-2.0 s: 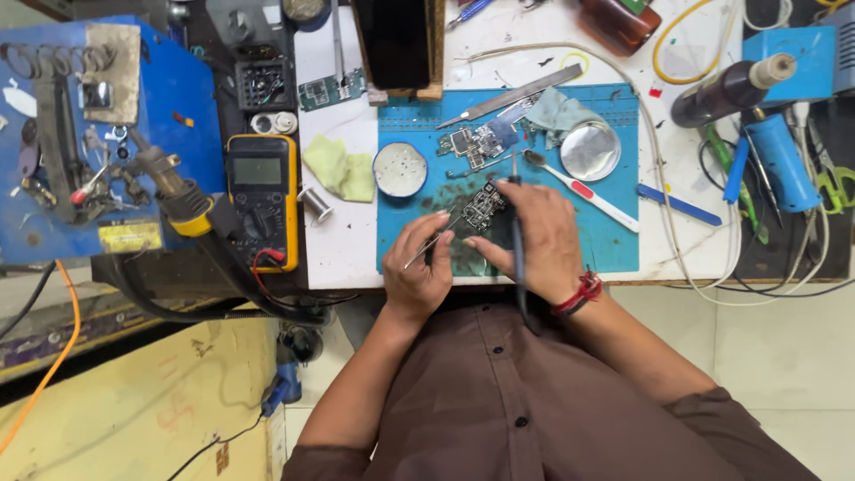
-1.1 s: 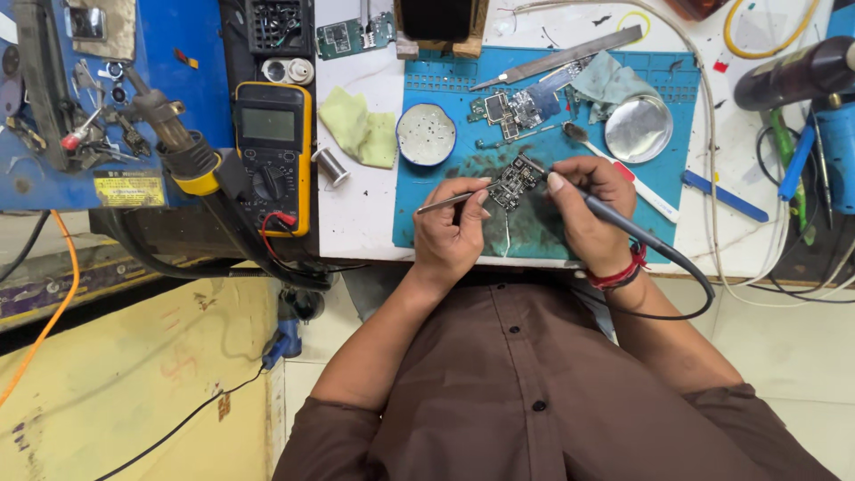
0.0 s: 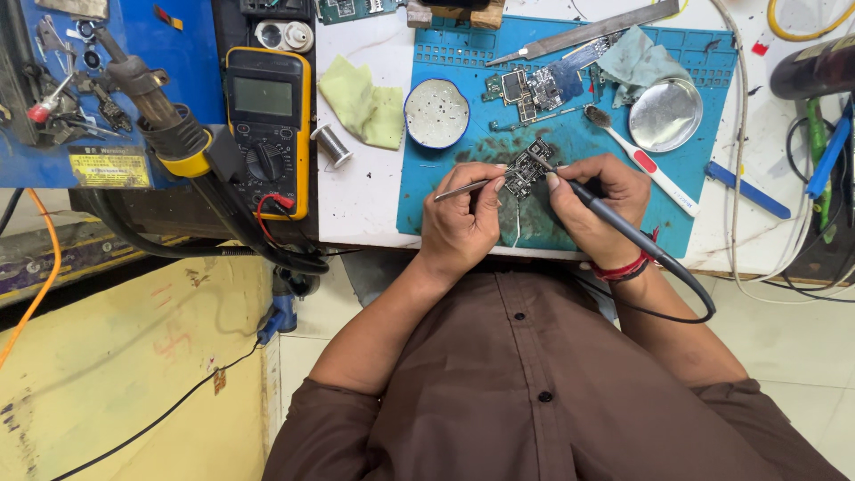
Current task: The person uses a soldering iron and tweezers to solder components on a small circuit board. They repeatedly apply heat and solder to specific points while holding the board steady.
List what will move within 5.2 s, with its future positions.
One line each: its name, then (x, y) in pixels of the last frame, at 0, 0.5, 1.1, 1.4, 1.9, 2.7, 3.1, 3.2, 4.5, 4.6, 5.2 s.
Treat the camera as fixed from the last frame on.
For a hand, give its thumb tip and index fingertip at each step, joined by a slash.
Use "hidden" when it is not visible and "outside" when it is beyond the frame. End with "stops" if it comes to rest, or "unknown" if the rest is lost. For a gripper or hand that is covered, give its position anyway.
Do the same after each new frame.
soldering iron with dark handle: (601, 210) (602, 206) (600, 205) (601, 208) (603, 209) (601, 208) (602, 210) (601, 211) (576, 218) (579, 215) (719, 199)
metal tweezers: (469, 187) (469, 186) (470, 186) (469, 188) (469, 186) (468, 187) (468, 186) (467, 187) (450, 182) stops
small black circuit board: (529, 167) (529, 166) (530, 167) (529, 169) (531, 168) (529, 167) (529, 166) (529, 168) (517, 163) (517, 162) (518, 154)
left hand: (500, 178)/(498, 170) (501, 177)/(498, 169) (502, 178)/(497, 169) (501, 178)/(497, 170) (500, 177)/(497, 169) (500, 177)/(496, 168) (500, 177)/(496, 168) (499, 177)/(496, 168) (484, 176)/(479, 164) (485, 175)/(482, 163) (492, 178)/(490, 165)
right hand: (554, 176)/(564, 174) (557, 172)/(566, 170) (558, 172)/(568, 170) (558, 173)/(568, 170) (562, 173)/(571, 171) (561, 172)/(572, 171) (561, 173)/(572, 172) (560, 175)/(571, 174) (535, 178)/(556, 137) (535, 185)/(558, 139) (692, 176)/(735, 142)

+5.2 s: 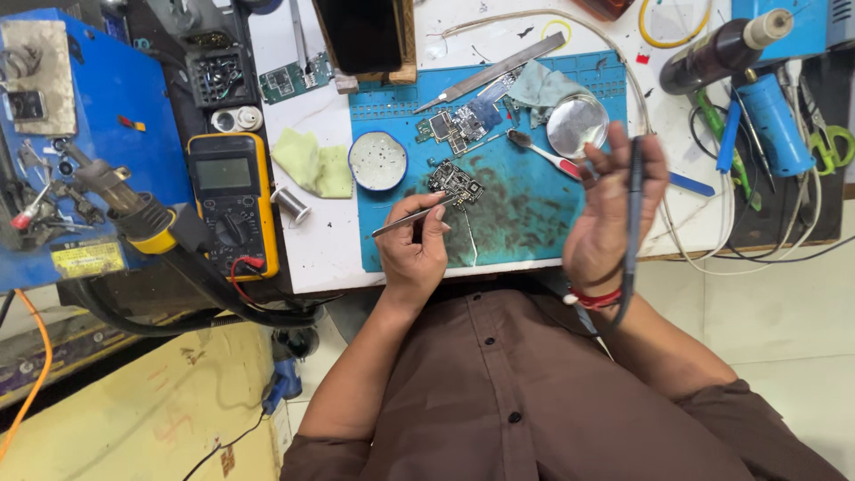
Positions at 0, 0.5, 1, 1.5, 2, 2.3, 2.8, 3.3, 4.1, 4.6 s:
soldering iron with dark handle: (635, 194) (599, 164) (564, 232) (550, 240) (549, 242) stops
metal tweezers: (410, 218) (418, 218) (418, 223) (428, 221) (428, 223) (429, 223) (429, 223) (428, 223) (420, 223) (420, 223)
right hand: (606, 177)/(636, 143) (644, 184)/(616, 138) (523, 206)/(528, 194) (507, 216)/(516, 212) (505, 215)/(515, 213) (506, 215)/(516, 212) (506, 215)/(515, 213) (505, 214)/(514, 212) (500, 220)/(508, 215) (500, 220)/(508, 215)

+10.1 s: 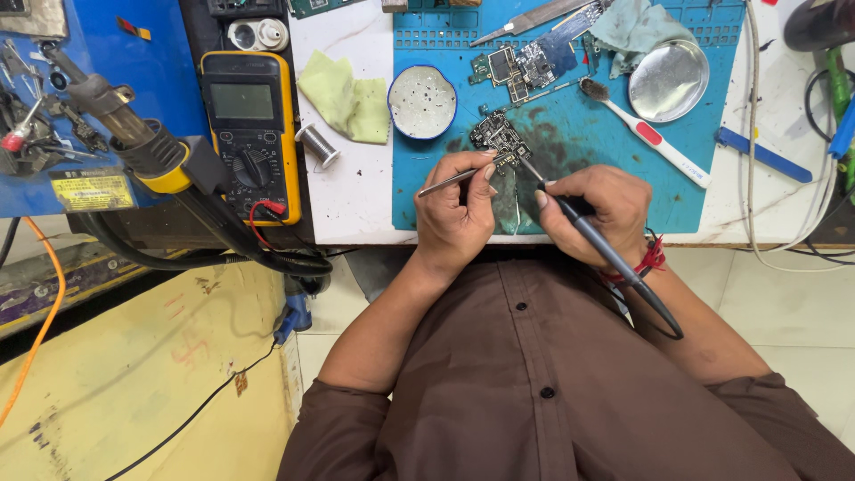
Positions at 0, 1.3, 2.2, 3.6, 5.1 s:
right hand: (545, 192)/(557, 188) (546, 188)/(559, 183) (544, 187)/(554, 180) (542, 185)/(552, 177) (558, 178)/(569, 172)

